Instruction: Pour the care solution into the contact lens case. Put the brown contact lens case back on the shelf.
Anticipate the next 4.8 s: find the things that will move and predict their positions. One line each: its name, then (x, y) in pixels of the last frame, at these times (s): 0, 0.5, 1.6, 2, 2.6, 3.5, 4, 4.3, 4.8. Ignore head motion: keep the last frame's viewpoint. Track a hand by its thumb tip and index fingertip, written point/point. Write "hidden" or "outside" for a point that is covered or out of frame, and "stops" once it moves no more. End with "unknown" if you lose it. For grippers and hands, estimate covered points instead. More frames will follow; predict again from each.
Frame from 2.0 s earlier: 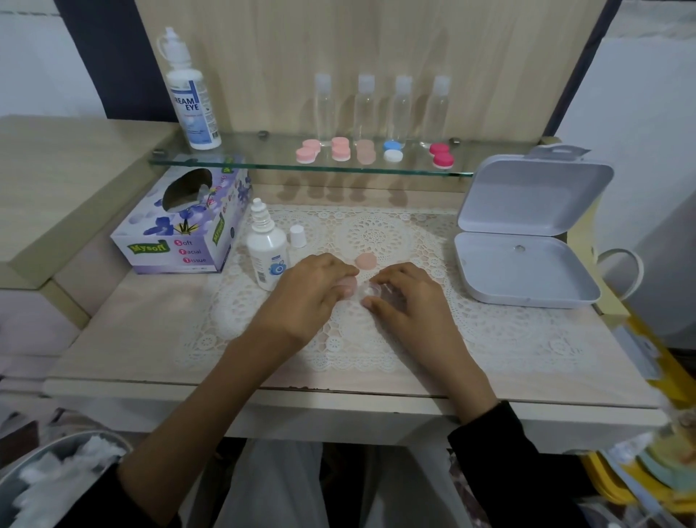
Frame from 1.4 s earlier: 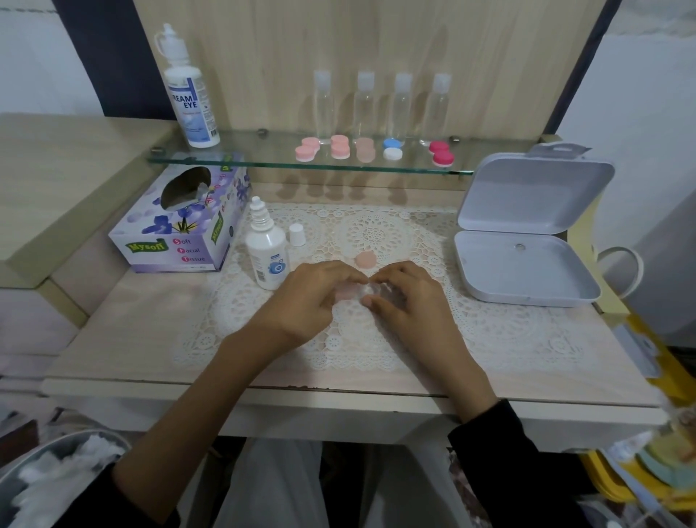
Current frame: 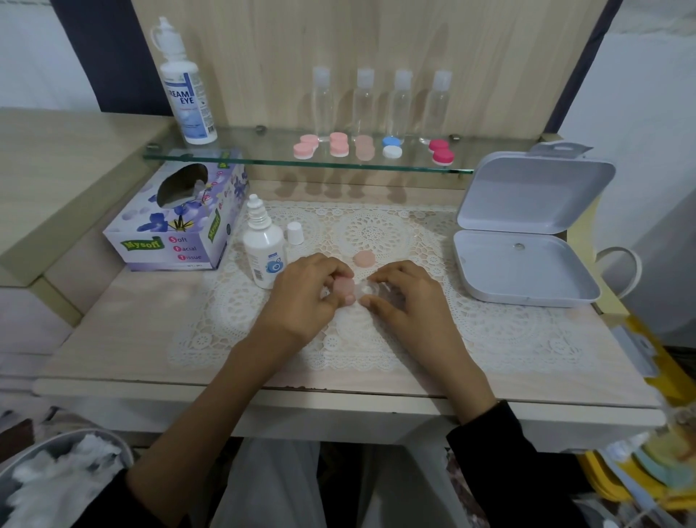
brown lens case cap: (363, 258) (363, 258) (363, 258) (363, 258) (363, 258) (368, 284) stops
right hand: (362, 295)/(366, 280) (360, 292)/(366, 278) (361, 296)/(366, 280) (362, 295)/(366, 279) (395, 263)/(370, 236) (378, 290)/(356, 274) (350, 296)/(367, 275) stops

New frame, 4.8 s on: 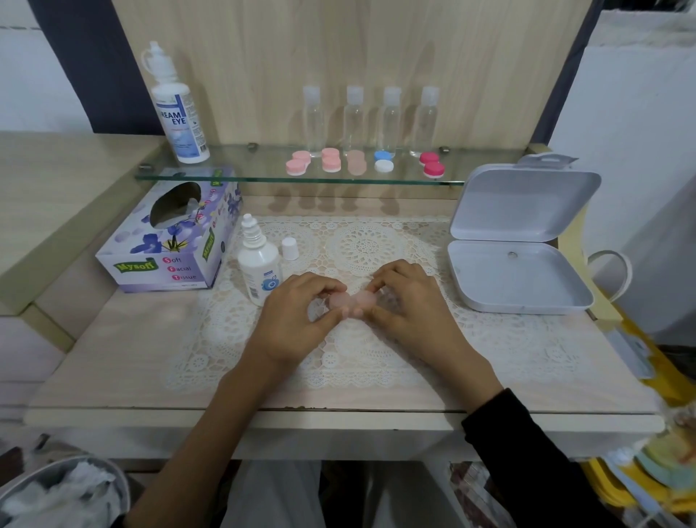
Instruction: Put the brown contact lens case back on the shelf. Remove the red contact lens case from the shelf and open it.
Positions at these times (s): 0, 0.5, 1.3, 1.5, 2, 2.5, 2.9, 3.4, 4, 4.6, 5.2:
brown contact lens case: (351, 304) (352, 303) (351, 302) (352, 303) (352, 305) (350, 301) (366, 288) (411, 188) (401, 160) stops
brown lens case cap: (339, 300) (340, 301) (339, 300) (340, 301) (341, 301) (339, 298) (357, 282) (405, 182) (400, 157) stops
brown lens case cap: (364, 299) (365, 298) (363, 299) (364, 299) (364, 301) (360, 301) (374, 293) (419, 196) (411, 181) (403, 167) (403, 167)
red lens case cap: (430, 157) (430, 157) (430, 157) (430, 157) (430, 157) (430, 157) (430, 157) (430, 157) (427, 158) (424, 158) (419, 170)
red lens case cap: (434, 168) (434, 168) (434, 168) (434, 168) (434, 168) (434, 168) (434, 168) (434, 168) (431, 168) (429, 169) (435, 187)
left hand: (350, 309)/(347, 289) (350, 309)/(347, 289) (356, 309)/(348, 290) (353, 310)/(347, 289) (351, 310)/(347, 288) (344, 306)/(344, 285) (353, 297)/(335, 259) (347, 299)/(334, 262) stops
right hand: (350, 307)/(363, 290) (346, 310)/(361, 283) (347, 305)/(352, 287) (350, 305)/(356, 289) (349, 300)/(363, 289) (356, 309)/(351, 286) (367, 298)/(368, 283) (406, 187)/(411, 191) (407, 163)/(414, 162) (428, 172)/(426, 159) (431, 189)/(426, 174)

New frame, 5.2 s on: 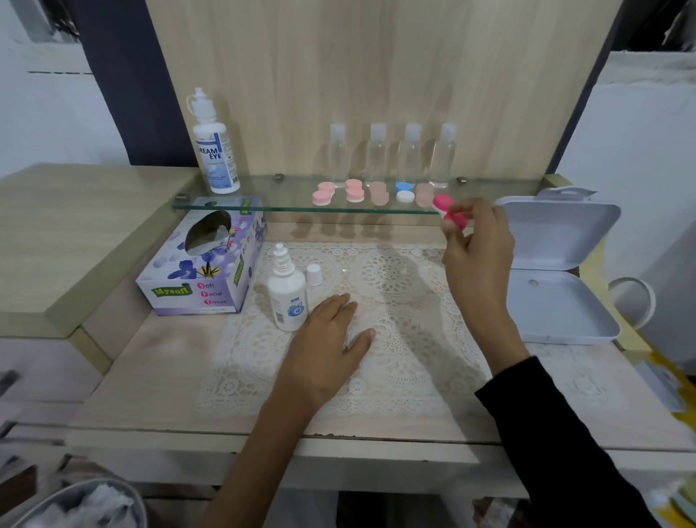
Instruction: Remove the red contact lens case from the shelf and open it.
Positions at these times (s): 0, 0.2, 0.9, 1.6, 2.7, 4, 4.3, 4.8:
white base of red contact lens case: (450, 212) (422, 257) (381, 324) stops
red lens case cap: (443, 202) (411, 249) (368, 323) (367, 323) (364, 325) (363, 321) stops
red lens case cap: (458, 219) (433, 263) (394, 322) (393, 323) stops
left hand: (372, 326)/(357, 293) (372, 326)/(357, 293) (379, 327)/(376, 303) (373, 326)/(375, 302) (378, 337)/(364, 309) stops
right hand: (453, 220)/(449, 206) (428, 264)/(428, 248) (392, 325)/(384, 309) (392, 330)/(379, 312) (393, 334)/(378, 314) (388, 332)/(378, 314) stops

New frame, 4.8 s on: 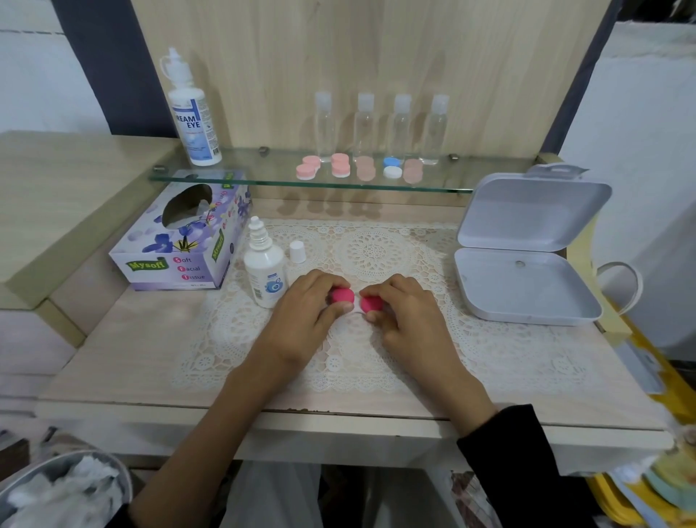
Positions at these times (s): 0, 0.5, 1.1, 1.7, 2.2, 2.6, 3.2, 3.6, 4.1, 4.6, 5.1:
red lens case cap: (341, 295) (344, 276) stops
left hand: (352, 298)/(350, 286) (342, 276)/(353, 258) (349, 295)/(353, 281) (353, 307)/(348, 290) stops
right hand: (368, 310)/(360, 292) (372, 311)/(360, 295) (370, 311)/(361, 294) (350, 308)/(369, 298) (355, 307)/(368, 297) (354, 306)/(368, 296) (372, 314)/(356, 294) (348, 308)/(373, 294) stops

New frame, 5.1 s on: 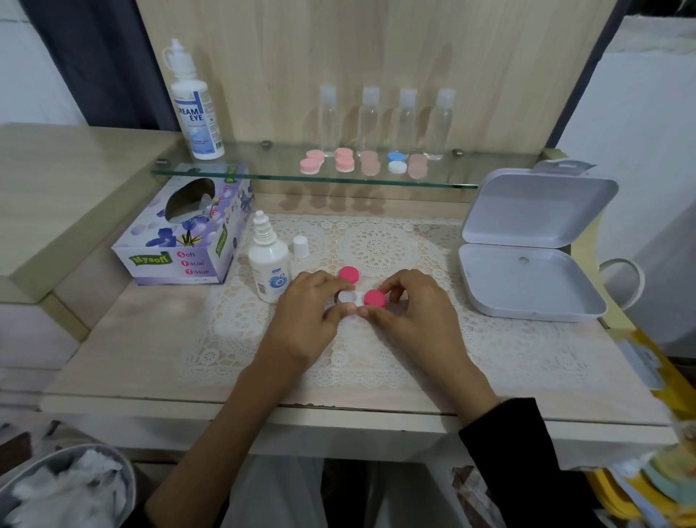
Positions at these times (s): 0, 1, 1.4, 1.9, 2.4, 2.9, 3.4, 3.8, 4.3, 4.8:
white base of red contact lens case: (361, 298) (361, 300) (361, 300) (361, 299) (372, 291) (473, 257) (509, 266) (502, 262) (491, 258) (389, 288)
red lens case cap: (374, 298) (384, 281) (374, 271) stops
left hand: (352, 302)/(353, 281) (353, 303)/(353, 283) (353, 303)/(353, 283) (355, 302)/(353, 282) (356, 300)/(341, 258) stops
right hand: (356, 305)/(378, 288) (379, 290)/(372, 273) (377, 276)/(367, 257) (362, 307)/(367, 278) (377, 298)/(380, 278) (477, 268)/(483, 257) (522, 278)/(514, 258) (508, 276)/(514, 254) (495, 264)/(508, 258) (393, 292)/(400, 279)

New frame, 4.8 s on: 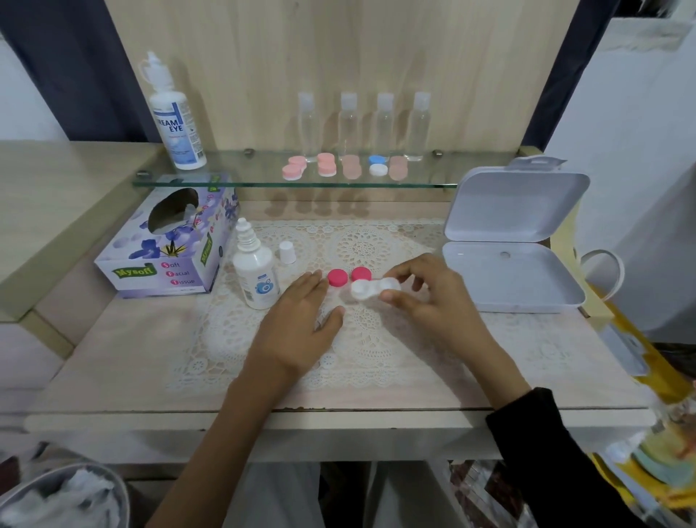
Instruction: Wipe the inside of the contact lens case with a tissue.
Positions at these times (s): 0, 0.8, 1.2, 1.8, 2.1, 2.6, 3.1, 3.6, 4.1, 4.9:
white base of red contact lens case: (375, 288) (357, 301) stops
white tissue: hidden hidden hidden hidden hidden hidden (185, 209) (173, 189) (144, 180) (318, 293)
left hand: (341, 302)/(329, 265) (334, 304)/(330, 273) (329, 304)/(348, 288) (155, 217)/(172, 203) (183, 209)/(177, 225) (179, 212)/(179, 221) (181, 196)/(181, 197) (138, 149)/(141, 151) (103, 136)/(103, 136) (303, 269)/(329, 273)
right hand: (379, 293)/(385, 279) (378, 310)/(382, 278) (379, 311)/(383, 278) (377, 310)/(383, 276) (377, 312)/(382, 281) (378, 312)/(382, 285) (378, 311)/(381, 283) (379, 311)/(380, 284) (379, 311)/(379, 284) (374, 307)/(370, 281)

